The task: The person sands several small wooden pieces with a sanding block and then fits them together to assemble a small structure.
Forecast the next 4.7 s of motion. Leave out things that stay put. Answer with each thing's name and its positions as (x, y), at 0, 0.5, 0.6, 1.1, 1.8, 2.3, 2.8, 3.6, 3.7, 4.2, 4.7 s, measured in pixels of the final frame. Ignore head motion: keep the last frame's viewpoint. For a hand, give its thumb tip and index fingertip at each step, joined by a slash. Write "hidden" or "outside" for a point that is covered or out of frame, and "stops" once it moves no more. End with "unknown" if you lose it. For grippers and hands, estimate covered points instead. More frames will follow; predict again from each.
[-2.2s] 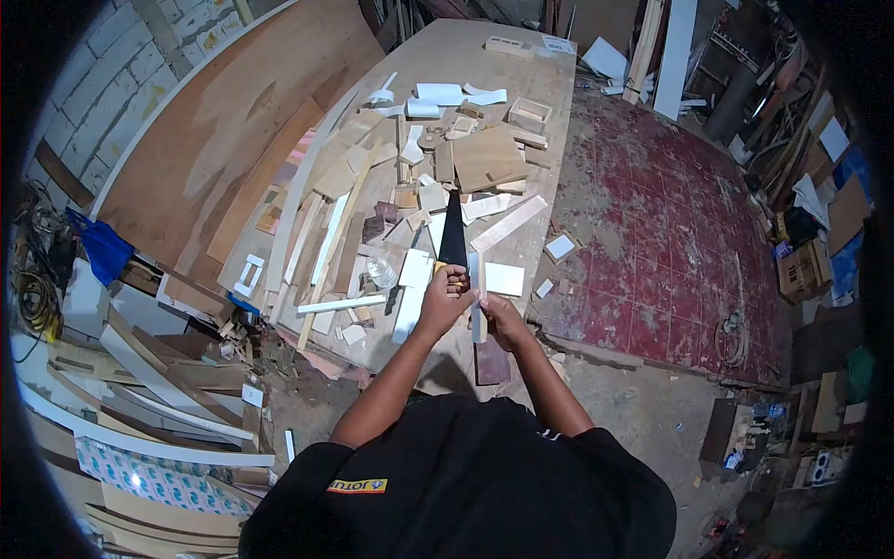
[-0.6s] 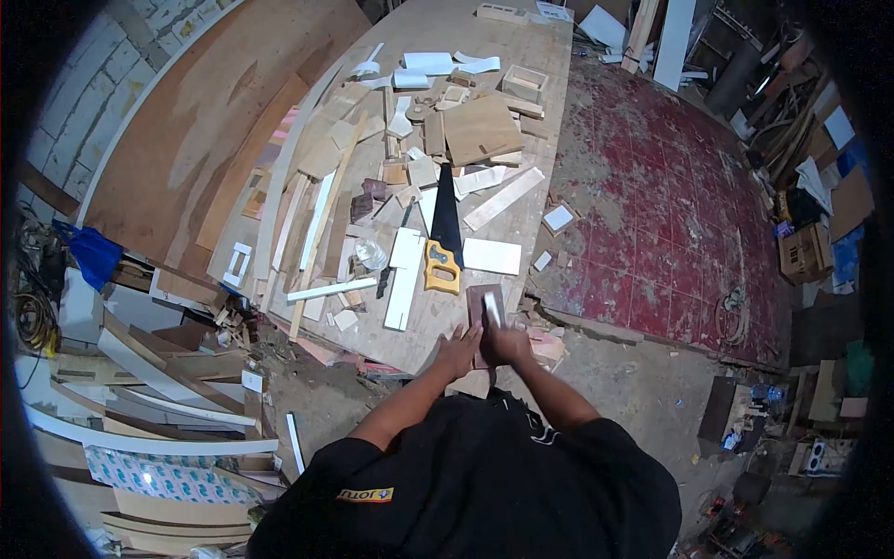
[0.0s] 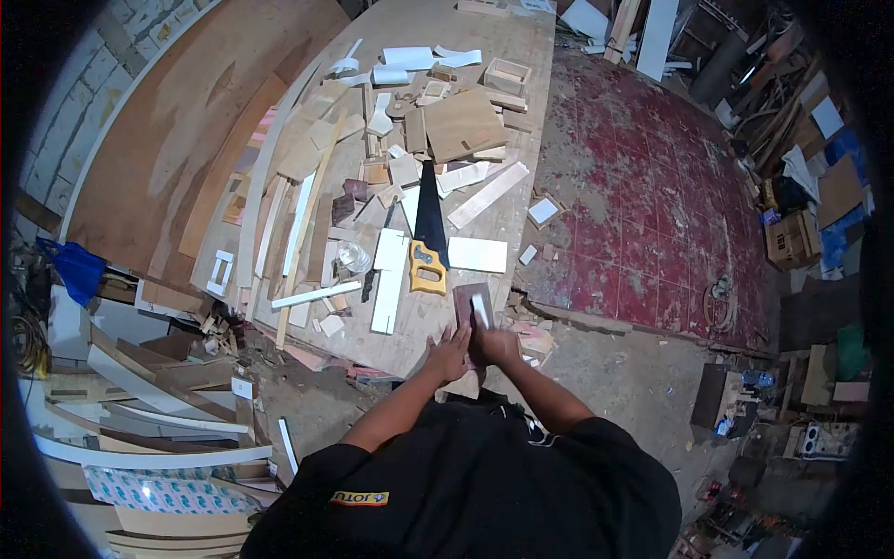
white-faced wooden strip: (481, 313) (485, 280) (480, 297) (501, 244) (463, 276) (448, 284) (456, 281) (500, 298) (506, 305) (507, 316) (479, 330)
right hand: (479, 335)/(477, 311) (479, 294)/(483, 273) (476, 318)/(478, 294) (491, 258)/(501, 239) (473, 279)/(455, 262) (462, 279)/(438, 283) (483, 295)/(472, 278) (511, 306)/(511, 301) (507, 309)/(504, 310) (491, 320)/(486, 315) (470, 339)/(478, 328)

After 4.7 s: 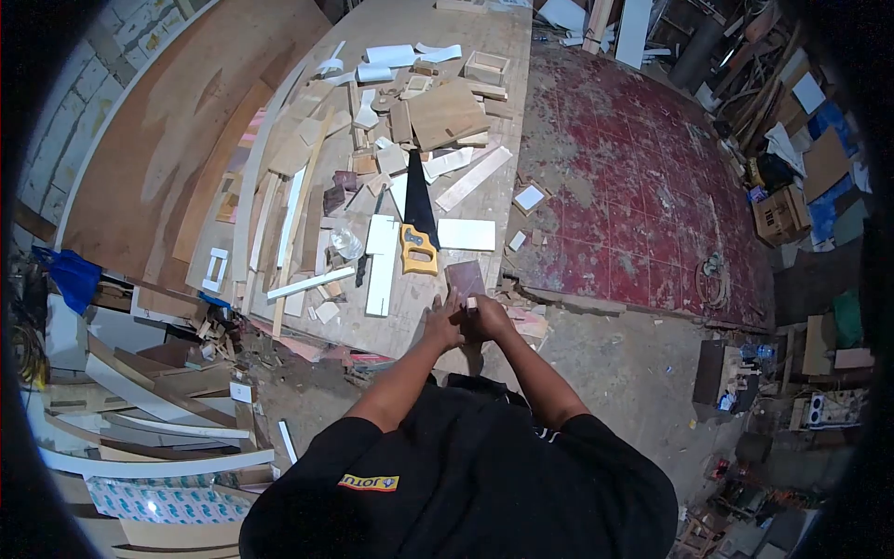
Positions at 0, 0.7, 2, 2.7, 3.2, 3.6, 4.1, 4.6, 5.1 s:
white-faced wooden strip: (472, 305) (471, 299) (470, 279) (466, 276) (470, 293) (472, 306) (473, 311) (476, 314) (466, 278)
right hand: (464, 314)/(471, 303) (463, 301)/(466, 296) (468, 292)/(471, 286) (464, 287)/(469, 281) (470, 307)/(475, 302) (465, 314)/(467, 302) (465, 315)/(468, 307) (468, 316)/(471, 308) (464, 283)/(469, 280)

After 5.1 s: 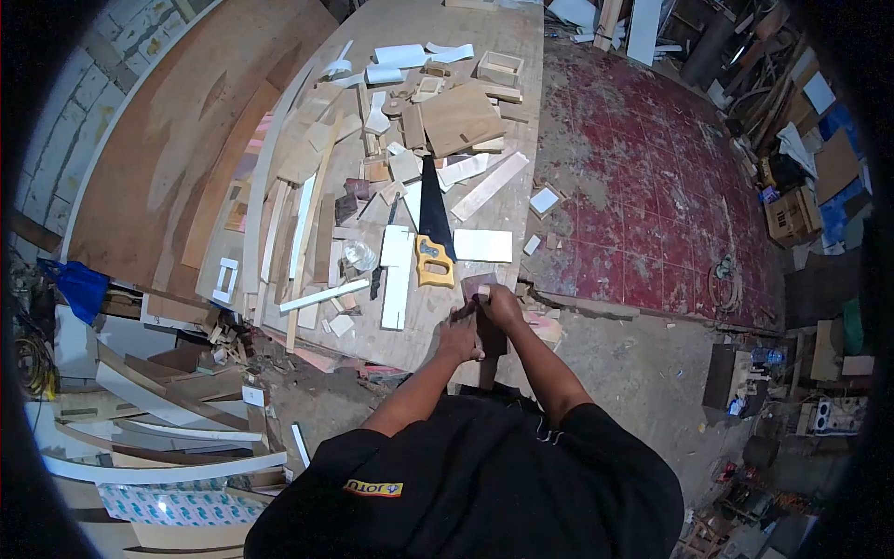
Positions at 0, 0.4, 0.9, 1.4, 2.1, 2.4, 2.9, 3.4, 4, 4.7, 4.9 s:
white-faced wooden strip: (483, 292) (490, 337) (495, 340) (502, 326) (493, 336) (492, 332) (500, 347) (493, 306) (489, 286) (493, 292) (502, 337)
left hand: (481, 358)/(477, 309) (479, 353)/(474, 306) (477, 347)/(474, 305) (481, 355)/(475, 306) (474, 332)/(476, 294) unknown
right hand: (481, 298)/(486, 294) (487, 341)/(491, 330) (492, 341)/(499, 334) (488, 340)/(499, 332) (484, 342)/(492, 338) (487, 340)/(492, 336) (493, 345)/(496, 347) (485, 309)/(492, 312) (482, 301)/(487, 299) (485, 298)/(491, 300) (491, 339)/(498, 337)

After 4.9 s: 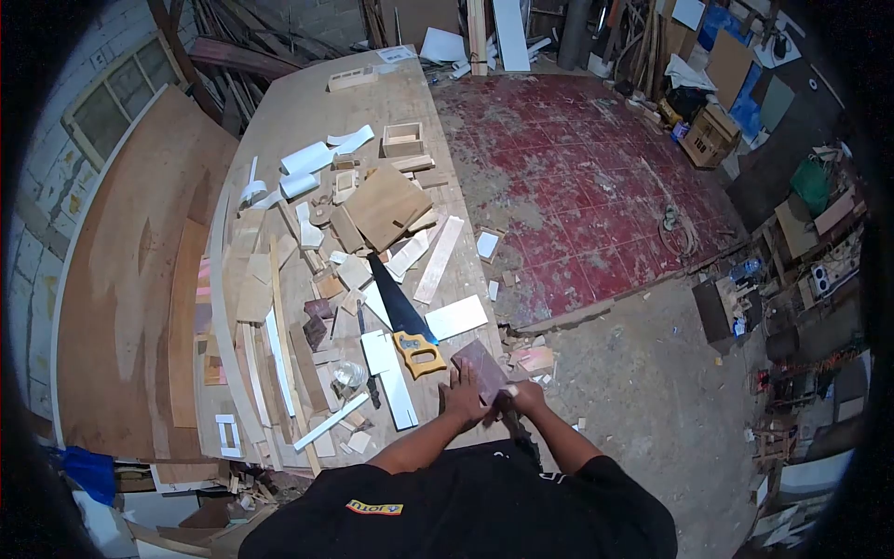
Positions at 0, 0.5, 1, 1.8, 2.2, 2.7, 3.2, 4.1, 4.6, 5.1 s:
white-faced wooden strip: (510, 391) (503, 382) (487, 364) (498, 381) (537, 356) (512, 352) (506, 364) (497, 373) (498, 365) (482, 341)
left hand: (492, 406)/(469, 365) (492, 408)/(471, 365) (491, 411)/(476, 365) (490, 411)/(472, 366) (491, 409)/(470, 364) (476, 367)/(472, 342) (456, 370)/(452, 350) (441, 370)/(442, 354) (446, 373)/(444, 354) (461, 390)/(457, 376)
right hand: (501, 398)/(506, 393) (496, 394)/(499, 390) (484, 367)/(486, 360) (492, 392)/(501, 387) (511, 373)/(518, 369) (495, 339)/(471, 352) (466, 368)/(462, 363) (489, 381)/(479, 354) (486, 380)/(479, 354) (483, 357)/(479, 338)

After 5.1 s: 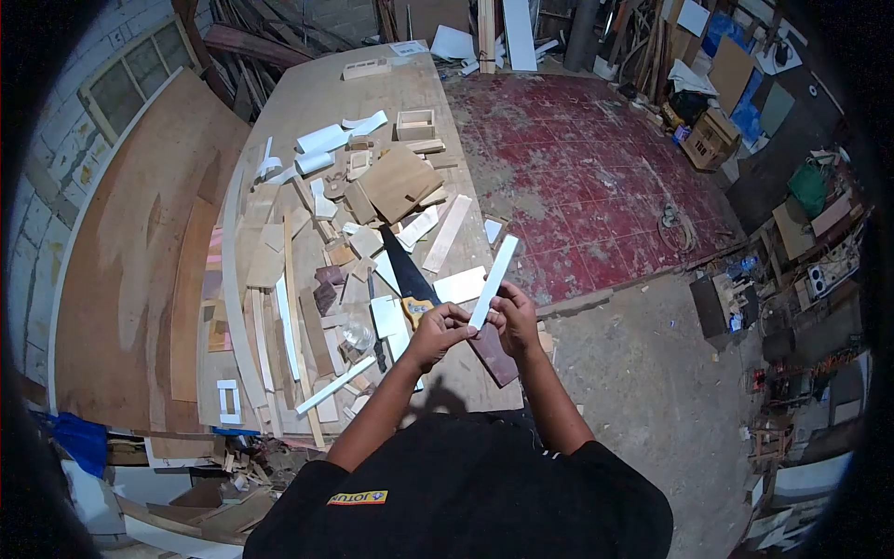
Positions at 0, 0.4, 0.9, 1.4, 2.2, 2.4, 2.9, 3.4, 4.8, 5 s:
white-faced wooden strip: (493, 284) (490, 280) (466, 297) (464, 313) (474, 322) (493, 335) (473, 373) (486, 345) (508, 353) (505, 347)
left hand: (472, 330)/(469, 318) (481, 336)/(481, 314) (442, 277)/(440, 258) (429, 276)/(439, 275) (454, 306)/(459, 296) (471, 344)/(481, 326) (454, 350)/(474, 333) (465, 341)/(474, 331) (486, 324)/(492, 312) (490, 320)/(494, 309)
right hand: (494, 299)/(490, 283) (496, 296)/(488, 287) (483, 316)/(473, 305) (482, 327)/(470, 319) (488, 340)/(477, 320) (505, 347)/(501, 339) (483, 376)/(484, 376) (498, 353)/(500, 354) (515, 348)/(503, 352) (512, 341)/(494, 346)

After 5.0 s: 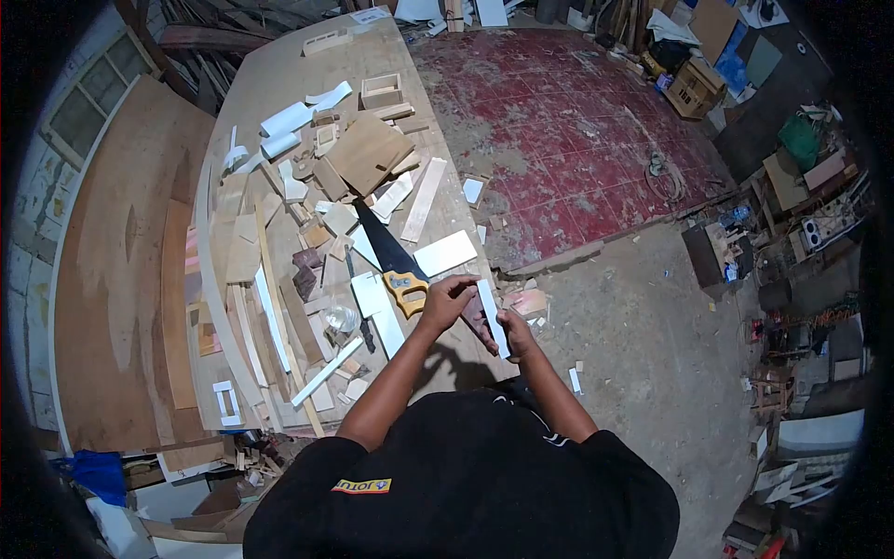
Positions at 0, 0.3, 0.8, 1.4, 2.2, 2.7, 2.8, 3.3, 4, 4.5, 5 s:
white-faced wooden strip: (493, 319) (488, 315) (487, 317) (483, 274) (466, 281) (462, 283) (461, 284) (459, 285) (467, 284) (466, 299) (483, 333)
left hand: (474, 292)/(477, 278) (469, 287)/(473, 270) (463, 284)/(463, 268) (440, 276)/(438, 269) (425, 281)/(424, 274) (421, 282)/(419, 275) (422, 282)/(420, 275) (421, 282)/(419, 274) (439, 286)/(418, 269) (437, 284)/(426, 273) (458, 331)/(452, 327)
right hand: (499, 311)/(481, 317) (496, 307)/(473, 314) (495, 310)/(470, 315) (520, 274)/(503, 270) (505, 287)/(494, 279) (507, 286)/(490, 282) (507, 286)/(490, 283) (502, 290)/(486, 288) (506, 283)/(491, 277) (494, 309)/(486, 310) (512, 336)/(510, 338)

